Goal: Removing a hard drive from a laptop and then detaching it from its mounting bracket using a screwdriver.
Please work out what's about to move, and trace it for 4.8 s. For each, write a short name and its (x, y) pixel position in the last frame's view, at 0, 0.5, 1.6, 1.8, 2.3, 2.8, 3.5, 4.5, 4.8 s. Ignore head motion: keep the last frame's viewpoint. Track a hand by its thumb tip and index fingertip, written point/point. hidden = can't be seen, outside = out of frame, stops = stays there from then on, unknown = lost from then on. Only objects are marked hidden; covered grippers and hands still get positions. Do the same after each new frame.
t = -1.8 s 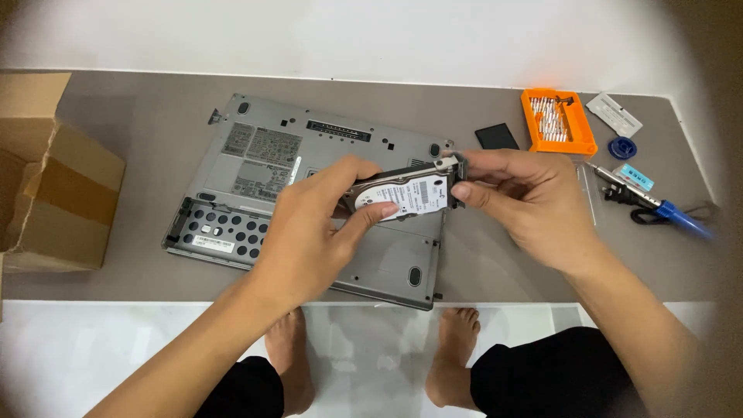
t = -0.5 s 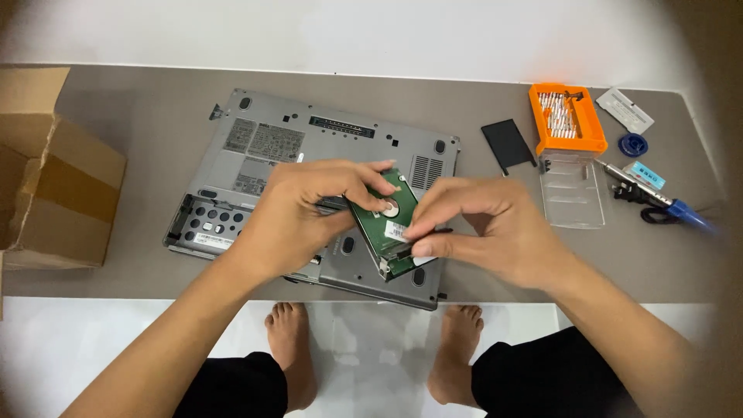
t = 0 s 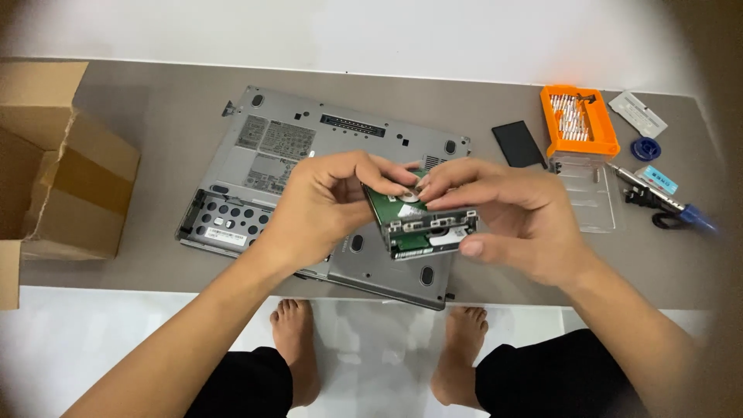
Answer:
laptop hard drive with bracket: (416, 218) (414, 212) (431, 198) (437, 200) (439, 203) (439, 212) (427, 215) (438, 217) (437, 216)
left hand: (394, 203)/(395, 198) (386, 202)/(392, 192) (382, 178)/(387, 223) (372, 191)/(389, 218) (381, 211)/(396, 215) (411, 216)/(399, 219) (437, 233)/(406, 222) (437, 230)/(391, 216) (433, 222)/(383, 209)
right hand: (461, 245)/(441, 207) (456, 246)/(434, 200) (466, 247)/(487, 140) (471, 241)/(481, 137) (480, 225)/(467, 144) (491, 215)/(449, 158) (491, 198)/(433, 168) (492, 185)/(455, 237) (488, 185)/(453, 242)

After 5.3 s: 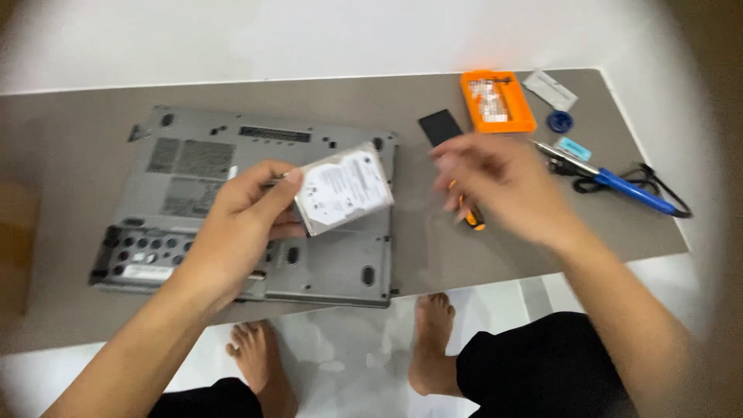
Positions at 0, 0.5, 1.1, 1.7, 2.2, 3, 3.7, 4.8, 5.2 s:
laptop hard drive with bracket: (341, 188) (375, 135) (379, 131) (367, 150) (409, 181) (412, 177) (407, 122) (432, 110) (428, 102)
orange and black screwdriver: (471, 214) (471, 214) (471, 214) (471, 214) (425, 215) (352, 217) (372, 110) hidden hidden
small metal screwdriver bit: hidden (447, 163) (447, 163) hidden hidden (535, 171) (529, 173) hidden hidden
left hand: (298, 175)/(312, 187) (344, 148)/(337, 147) (357, 148)/(368, 132) (341, 175)/(353, 157) (370, 159)/(400, 166) (367, 158)/(390, 166) (370, 99)/(386, 119) (390, 135)/(404, 117) (385, 130)/(399, 113)
right hand: (447, 162)/(431, 160) (542, 144)/(536, 141) (536, 143)/(528, 140) (451, 169)/(442, 165) (430, 161)/(426, 161) (543, 171)/(540, 175) (515, 95)/(510, 86) (466, 105)/(470, 62) (462, 99)/(484, 56)

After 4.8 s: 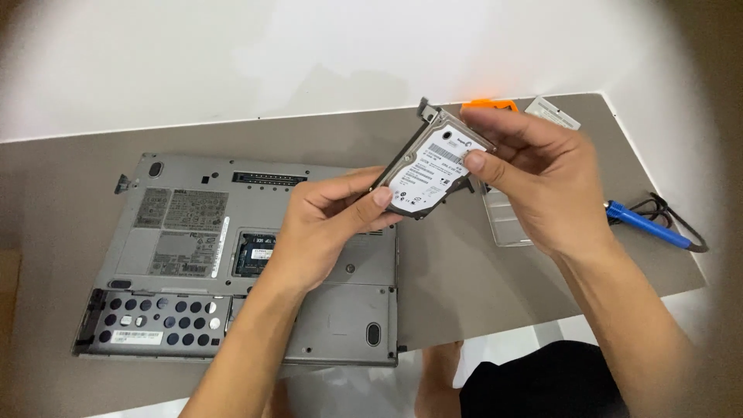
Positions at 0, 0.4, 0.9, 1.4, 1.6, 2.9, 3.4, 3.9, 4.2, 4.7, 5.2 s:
laptop hard drive with bracket: (430, 165) (426, 158) (420, 164) (417, 177) (416, 176) (415, 175) (411, 167) (433, 172) (443, 171) (453, 170) (461, 167)
orange and black screwdriver: hidden hidden (343, 200) (354, 187) (354, 189) (354, 169) (347, 163) (332, 162) (374, 157) (393, 164) (405, 166)
left hand: (386, 195)/(400, 172) (380, 191)/(395, 167) (382, 193)/(389, 172) (390, 193)/(390, 175) (388, 192)/(391, 175) (377, 187)/(383, 169) (376, 184)/(378, 165) (389, 200)/(358, 137) (385, 190)/(397, 162) (392, 201)/(413, 176) (396, 206)/(422, 177)
right hand: (466, 160)/(468, 114) (462, 153)/(483, 111) (457, 165)/(480, 134) (453, 167)/(460, 137) (450, 165)/(460, 132) (447, 187)/(450, 136) (445, 179)/(449, 124) (480, 158)/(464, 102) (480, 155)/(470, 101) (491, 149)/(488, 97) (501, 140)/(498, 93)

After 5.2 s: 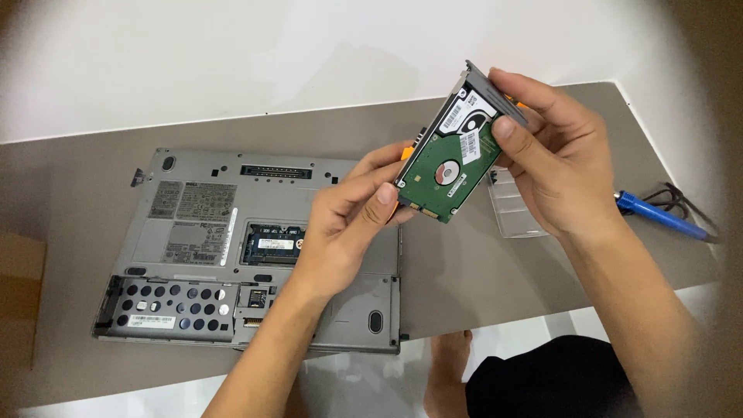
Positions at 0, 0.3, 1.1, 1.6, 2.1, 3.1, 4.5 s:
laptop hard drive with bracket: (455, 151) (457, 149) (455, 140) (424, 136) (418, 144) (433, 164) (433, 164)
grey laptop: (258, 246) (258, 246) (258, 246) (258, 246) (258, 246) (260, 254) (143, 249)
orange and black screwdriver: (406, 156) (408, 156) (399, 168) (360, 167) (313, 172) hidden outside
left hand: (391, 191)/(419, 163) (392, 192)/(422, 163) (417, 198)/(428, 163) (375, 173)/(385, 148) (316, 182)/(322, 125) (359, 361)/(363, 298) (253, 397)/(219, 317)
right hand: (499, 125)/(496, 79) (505, 123)/(501, 78) (467, 141)/(470, 69) (408, 151)/(432, 111) (407, 151)/(430, 124) (415, 330)/(388, 322) (295, 327)/(302, 319)

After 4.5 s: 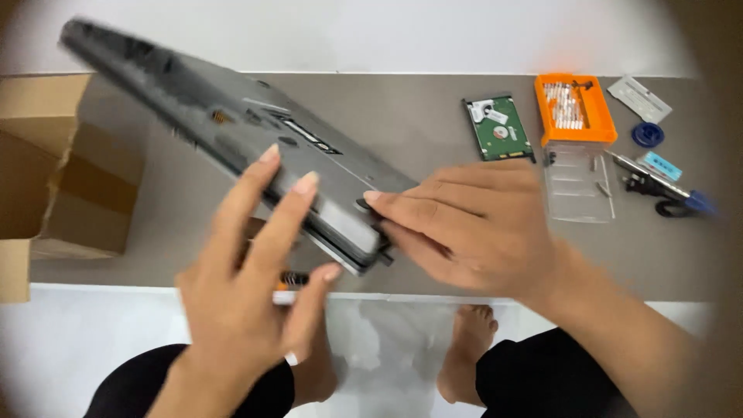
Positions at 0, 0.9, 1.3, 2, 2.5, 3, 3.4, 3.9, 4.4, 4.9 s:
grey laptop: (250, 139) (287, 108) (290, 110) (294, 105) (300, 105) (301, 116) (316, 135) (307, 141) (306, 108) (318, 106)
orange and black screwdriver: (284, 281) (299, 226) (302, 240) (316, 246) (312, 237) (301, 228) (307, 224) (297, 249) (285, 203) (268, 207)
left hand: (329, 259)/(312, 188) (375, 214)/(339, 129) (368, 214)/(341, 134) (374, 210)/(345, 126) (411, 235)/(350, 126) (388, 231)/(352, 127) (389, 227)/(352, 127) (363, 217)/(286, 103) (343, 156)/(254, 37) (311, 149)/(246, 1)
right hand: (370, 212)/(378, 204) (388, 188)/(359, 138) (394, 186)/(352, 143) (408, 186)/(363, 143) (400, 191)/(376, 147) (390, 206)/(373, 155) (392, 218)/(381, 196) (366, 210)/(366, 200) (346, 166)/(354, 167) (357, 168)/(361, 163)

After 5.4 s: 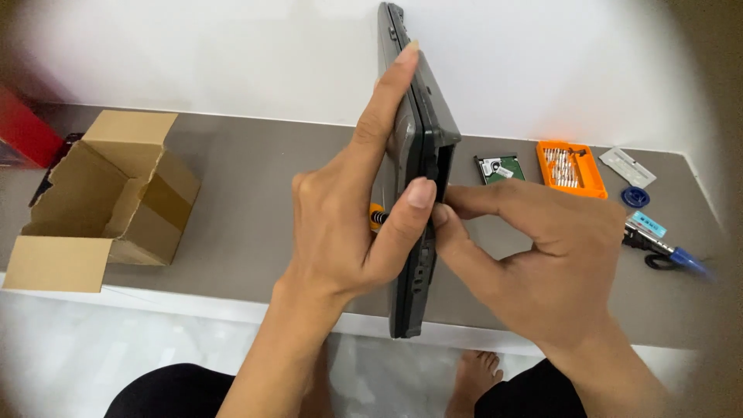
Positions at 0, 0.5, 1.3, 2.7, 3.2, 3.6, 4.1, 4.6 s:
grey laptop: (416, 163) (421, 160) (425, 162) (430, 177) (435, 197) (433, 175) (430, 172) (439, 166)
orange and black screwdriver: (376, 217) (375, 214) (382, 214) (417, 268) (410, 281) (409, 268) (412, 273) (423, 270)
left hand: (423, 179)/(400, 68) (420, 176)/(401, 68) (427, 172)/(415, 73) (456, 247)/(441, 172) (453, 259)/(444, 185) (457, 256)/(451, 183) (454, 253)/(447, 185) (463, 250)/(455, 182)
right hand: (440, 197)/(441, 206) (440, 200)/(444, 198) (453, 203)/(465, 188) (455, 268)/(477, 216) (459, 283)/(476, 203) (462, 264)/(475, 199) (458, 266)/(479, 206) (464, 267)/(485, 208)

